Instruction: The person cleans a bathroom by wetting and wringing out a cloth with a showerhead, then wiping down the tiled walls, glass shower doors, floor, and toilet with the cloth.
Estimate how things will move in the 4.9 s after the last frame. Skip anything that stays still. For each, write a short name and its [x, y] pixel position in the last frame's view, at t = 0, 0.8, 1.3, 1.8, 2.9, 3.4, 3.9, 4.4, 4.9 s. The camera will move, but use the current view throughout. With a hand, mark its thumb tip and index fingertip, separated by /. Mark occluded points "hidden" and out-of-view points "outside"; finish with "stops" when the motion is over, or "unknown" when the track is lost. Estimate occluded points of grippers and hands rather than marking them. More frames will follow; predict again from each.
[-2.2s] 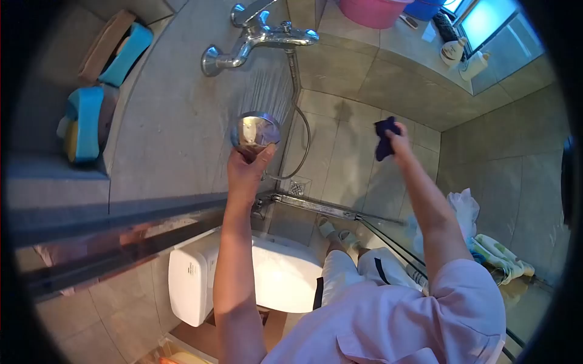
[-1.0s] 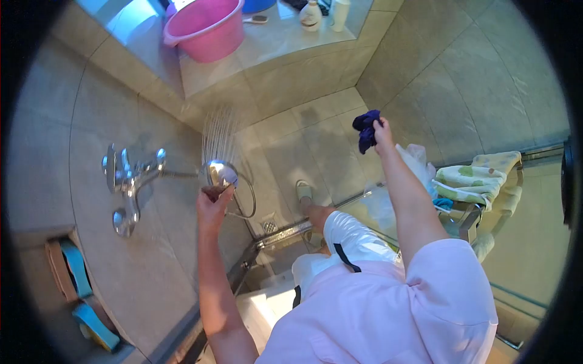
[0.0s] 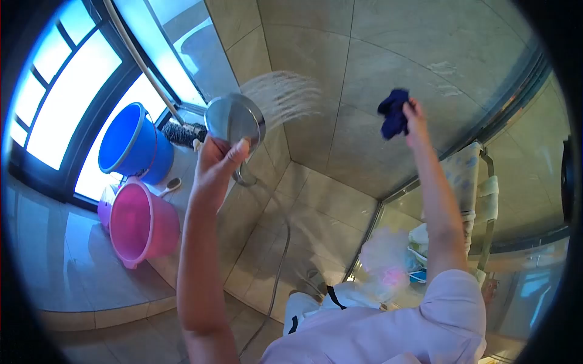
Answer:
chrome handheld showerhead: [236, 130] [239, 39] [217, 87] [183, 241] [226, 333] [209, 335] outside outside hidden
dark purple cloth: [394, 113] [340, 60] [286, 61] [248, 156] [183, 257] [185, 261] [201, 236] [202, 227] [199, 227]
left hand: [242, 142]/[239, 133] [241, 32]/[246, 40] [225, 79]/[219, 87] [187, 237]/[181, 238] [223, 331]/[223, 336] [203, 330]/[205, 339] outside outside unknown
right hand: [405, 103]/[405, 97] [346, 66]/[334, 63] [290, 67]/[277, 65] [245, 148]/[242, 143] [188, 264]/[177, 256] [192, 262]/[183, 264] [204, 231]/[195, 234] [201, 223]/[193, 223] [198, 222]/[190, 222]

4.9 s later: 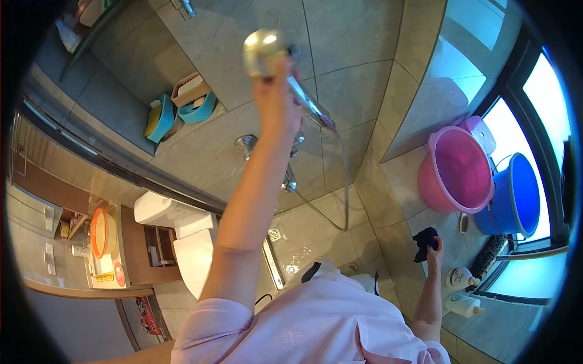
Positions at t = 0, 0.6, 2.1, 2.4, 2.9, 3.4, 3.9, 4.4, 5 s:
chrome handheld showerhead: [278, 66] [227, 149] [243, 149] stops
dark purple cloth: [424, 243] [422, 254] [354, 193] [360, 188] [387, 176] [360, 144] [393, 158] [381, 144] [385, 125]
left hand: [285, 58]/[286, 60] [217, 140]/[227, 134] [330, 195]/[356, 191] [374, 185]/[375, 185] [379, 174]/[395, 179] [371, 153]/[366, 138] [378, 150]/[407, 156] [395, 161]/[391, 154] [383, 147]/[373, 135]
right hand: [428, 247]/[433, 238] [427, 255]/[431, 245] [370, 183]/[364, 174] [366, 181]/[363, 170] [392, 149]/[385, 148] [362, 134]/[369, 130] [427, 134]/[393, 111] [367, 110]/[377, 119] [400, 133]/[416, 133]

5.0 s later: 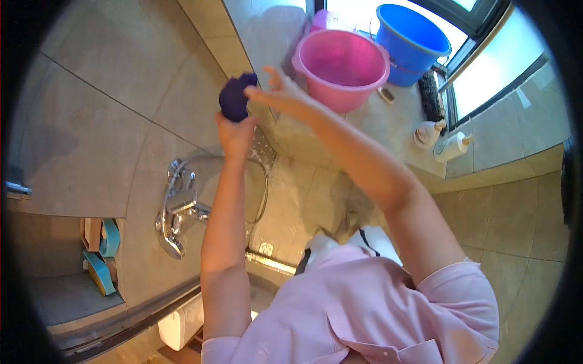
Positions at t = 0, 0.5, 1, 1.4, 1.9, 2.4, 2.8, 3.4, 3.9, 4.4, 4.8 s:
dark purple cloth: [236, 97] [359, 136] [458, 162] [516, 233] hidden hidden hidden [544, 244] [515, 290] [473, 330] [528, 267]
left hand: [252, 114]/[237, 114] [361, 139]/[353, 134] [456, 138]/[456, 127] [524, 230]/[532, 231] [540, 203]/[549, 202] unknown
right hand: [250, 91]/[267, 76] [367, 117]/[357, 113] [464, 193]/[463, 180] [495, 223]/[491, 214] unknown

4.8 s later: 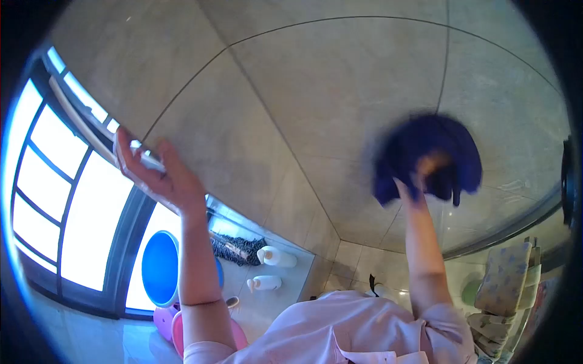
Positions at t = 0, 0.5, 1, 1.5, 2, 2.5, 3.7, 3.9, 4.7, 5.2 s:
dark purple cloth: [428, 157] [168, 134] [186, 127] [257, 245] [229, 233] [291, 254] [360, 183] [342, 199] [399, 229] [410, 241]
tall white pump bottle: [277, 258] [277, 258] [273, 252] [263, 260] [245, 267] stops
left hand: [164, 137]/[122, 130] [154, 236]/[134, 231] [270, 257]/[254, 249] [250, 260]/[244, 258] [232, 263]/[228, 263] [225, 269]/[215, 268] [285, 220]/[256, 228] [309, 246]/[291, 246] [316, 250]/[303, 249] [313, 249]/[297, 247]
right hand: [410, 147]/[415, 135] [121, 132]/[113, 101] [219, 146]/[203, 125] [244, 249]/[233, 239] [218, 245]/[214, 238] [275, 263]/[279, 258] [350, 189]/[344, 182] [343, 213]/[339, 207] [397, 238]/[394, 235] [402, 239]/[407, 232]

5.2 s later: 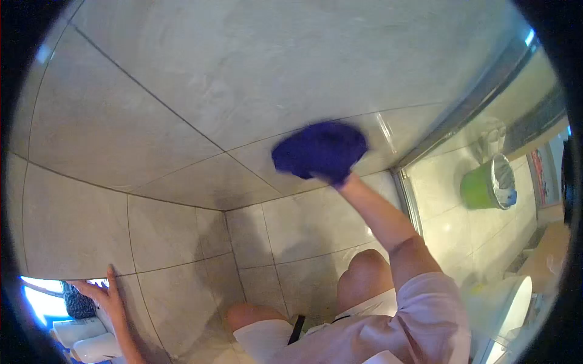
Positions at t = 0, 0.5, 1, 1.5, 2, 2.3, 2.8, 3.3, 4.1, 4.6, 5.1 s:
dark purple cloth: [320, 151] [437, 73] [345, 172] [256, 205] [79, 234] [55, 272] [93, 293] outside outside outside outside
left hand: [104, 268]/[69, 277] [105, 269]/[69, 274] [106, 274]/[73, 278] [108, 273]/[71, 279] [94, 278]/[68, 280] [106, 281]/[74, 264] [120, 317]/[107, 301] outside outside outside outside
right hand: [295, 155]/[298, 133] [391, 76]/[394, 67] [337, 145]/[343, 145] [234, 195]/[241, 190] [72, 262]/[80, 253] [66, 300]/[58, 287] [98, 315]/[96, 307] outside outside outside outside

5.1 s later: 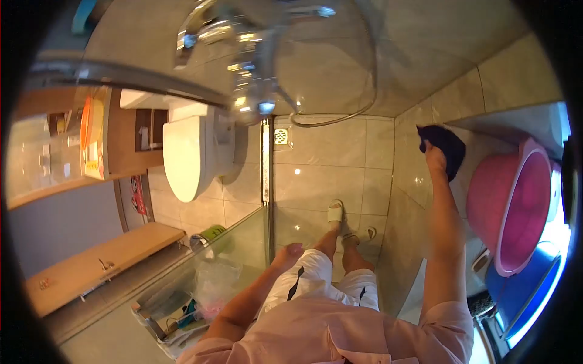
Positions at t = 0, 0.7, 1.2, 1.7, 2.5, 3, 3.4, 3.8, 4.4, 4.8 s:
dark purple cloth: [444, 148] [285, 223] [335, 244] [365, 309] [464, 157] hidden hidden [509, 101] [290, 255] [236, 199]
left hand: [302, 251]/[300, 246] [251, 190]/[291, 190] [325, 257]/[366, 228] outside/[378, 318] [514, 165]/[421, 60] unknown
right hand: [422, 142]/[432, 145] [302, 272]/[292, 256] [287, 190]/[266, 165] [317, 215]/[261, 189] [519, 76]/[467, 9] unknown

